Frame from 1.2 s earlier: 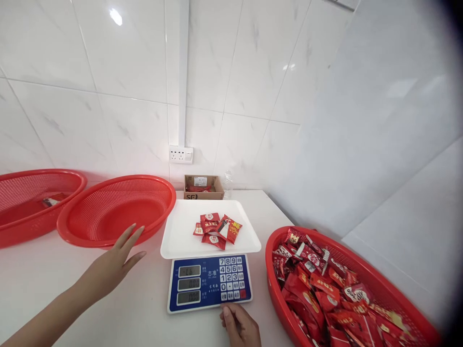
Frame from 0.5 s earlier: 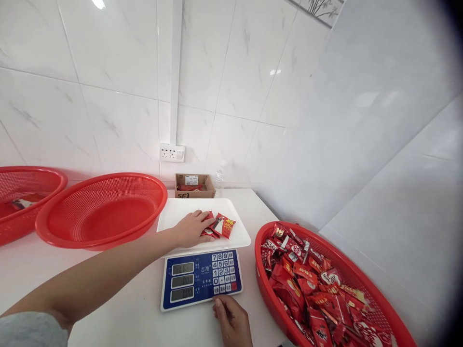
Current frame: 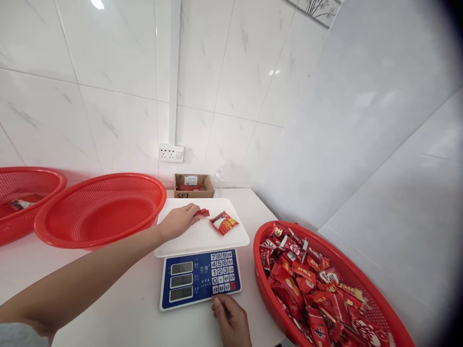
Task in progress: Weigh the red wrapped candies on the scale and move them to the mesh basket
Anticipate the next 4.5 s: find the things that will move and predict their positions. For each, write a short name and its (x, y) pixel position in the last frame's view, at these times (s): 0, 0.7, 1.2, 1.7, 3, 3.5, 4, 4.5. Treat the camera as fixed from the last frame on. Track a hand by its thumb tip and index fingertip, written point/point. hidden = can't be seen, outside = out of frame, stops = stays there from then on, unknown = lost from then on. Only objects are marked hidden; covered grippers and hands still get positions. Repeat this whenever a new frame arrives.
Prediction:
bunch of small red wrapped candies: (192, 215) (131, 198) (131, 217) stops
red and yellow candy packet: (224, 223) (224, 223) (224, 223) (239, 227) hidden hidden (138, 222) (138, 222)
left hand: (200, 219)/(198, 214) (137, 183)/(135, 190) (192, 216)/(193, 207) (236, 229)/(236, 217) unknown
right hand: (215, 297)/(209, 305) (215, 298)/(208, 307) (215, 297)/(209, 306) (216, 297)/(208, 306) (213, 298)/(207, 310) (302, 295)/(291, 283) (278, 296)/(270, 262) (290, 289)/(273, 254)

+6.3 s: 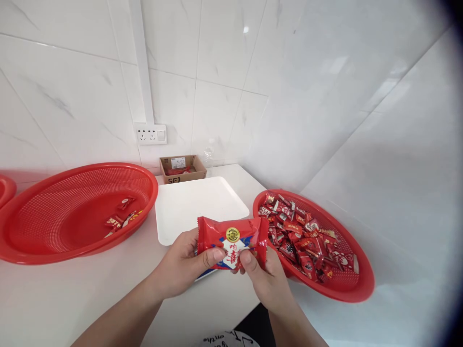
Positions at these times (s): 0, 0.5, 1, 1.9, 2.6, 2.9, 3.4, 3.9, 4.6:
large red snack packet with white and blue label: (232, 244) (235, 242) (234, 237) (236, 247) (234, 251) (228, 251) (232, 254) (228, 259) (228, 259)
left hand: (227, 249)/(239, 243) (221, 241)/(229, 273) (219, 250)/(232, 277) (231, 265)/(227, 284) (225, 252)/(243, 268) (223, 250)/(238, 263) (230, 260)/(244, 262) (229, 260)/(236, 262) (230, 262)/(233, 263)
right hand: (241, 249)/(229, 263) (247, 257)/(229, 263) (243, 250)/(225, 264) (241, 262)/(220, 279) (235, 258)/(223, 262) (234, 270)/(215, 259) (236, 259)/(214, 248) (229, 279)/(219, 246) (239, 265)/(230, 264)

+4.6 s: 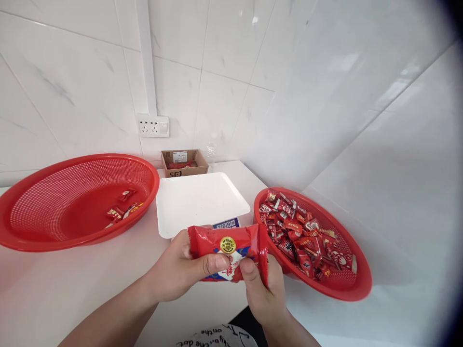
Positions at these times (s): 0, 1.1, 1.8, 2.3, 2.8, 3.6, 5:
large red snack packet with white and blue label: (229, 254) (234, 260) (234, 260) (229, 257) (233, 254) (239, 244) (239, 233)
left hand: (233, 257)/(235, 258) (242, 268)/(219, 264) (238, 259)/(223, 263) (232, 246)/(219, 260) (235, 252)/(226, 256) (231, 246)/(234, 251) (233, 258)/(247, 249)
right hand: (239, 260)/(230, 259) (232, 250)/(232, 266) (232, 252)/(238, 268) (240, 266)/(219, 250) (236, 248)/(223, 247) (240, 248)/(225, 234) (239, 243)/(238, 256)

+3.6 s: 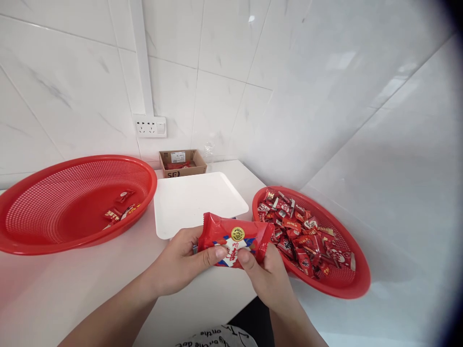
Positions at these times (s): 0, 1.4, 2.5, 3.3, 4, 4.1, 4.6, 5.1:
large red snack packet with white and blue label: (236, 244) (236, 233) (230, 233) (223, 240) (237, 234) (236, 231) (236, 234) (240, 232)
left hand: (228, 246)/(231, 251) (229, 258)/(244, 249) (231, 243)/(228, 255) (227, 245)/(231, 252) (216, 236)/(222, 265) (216, 233)/(215, 264) (221, 233)/(209, 268) (216, 241)/(207, 271)
right hand: (237, 248)/(222, 234) (236, 242)/(235, 256) (235, 246)/(221, 262) (225, 264)/(213, 256) (241, 244)/(235, 267) (243, 241)/(238, 267) (243, 248)/(236, 271) (246, 243)/(237, 255)

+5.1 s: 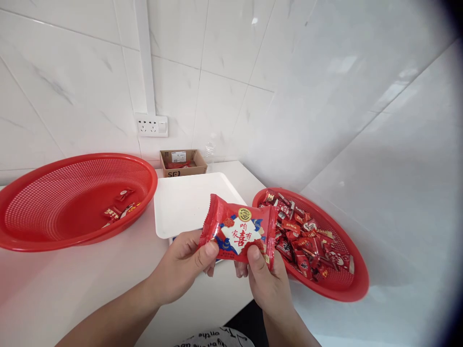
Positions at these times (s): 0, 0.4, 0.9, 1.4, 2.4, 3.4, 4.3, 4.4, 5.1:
large red snack packet with white and blue label: (240, 232) (242, 234) (238, 244) (229, 244) (232, 248) (233, 250) (234, 252) stops
left hand: (217, 240)/(207, 270) (226, 241)/(211, 274) (219, 245)/(228, 263) (226, 243)/(238, 259) (226, 238)/(208, 258) (236, 249)/(225, 267) (240, 259)/(248, 251) (240, 260)/(250, 248) (239, 259)/(247, 250)
right hand: (247, 243)/(237, 255) (246, 247)/(238, 257) (245, 256)/(235, 264) (227, 281)/(211, 262) (225, 269)/(207, 243) (240, 258)/(213, 234) (251, 248)/(225, 229) (250, 246)/(224, 228) (251, 244)/(223, 253)

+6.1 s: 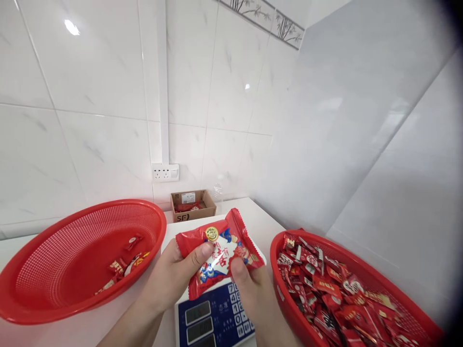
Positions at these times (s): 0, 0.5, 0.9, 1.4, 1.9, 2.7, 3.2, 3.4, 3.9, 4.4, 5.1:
large red snack packet with white and blue label: (218, 254) (222, 226) (227, 231) (222, 228) (220, 237) (226, 248) (221, 248) (227, 249) stops
left hand: (216, 241)/(223, 243) (214, 232)/(215, 242) (222, 236)/(223, 244) (218, 230)/(217, 240) (215, 233)/(218, 225) (220, 238)/(218, 241) (216, 234)/(211, 244) (222, 242)/(220, 238) (228, 243)/(228, 234) (225, 242)/(224, 231) (231, 246)/(228, 235)
right hand: (234, 251)/(211, 247) (231, 227)/(219, 243) (236, 224)/(233, 249) (239, 228)/(231, 246) (229, 237)/(219, 239) (232, 238)/(226, 236) (228, 240)/(222, 235) (233, 235)/(227, 234) (233, 236)/(227, 235) (233, 242)/(223, 234) (235, 242)/(226, 236)

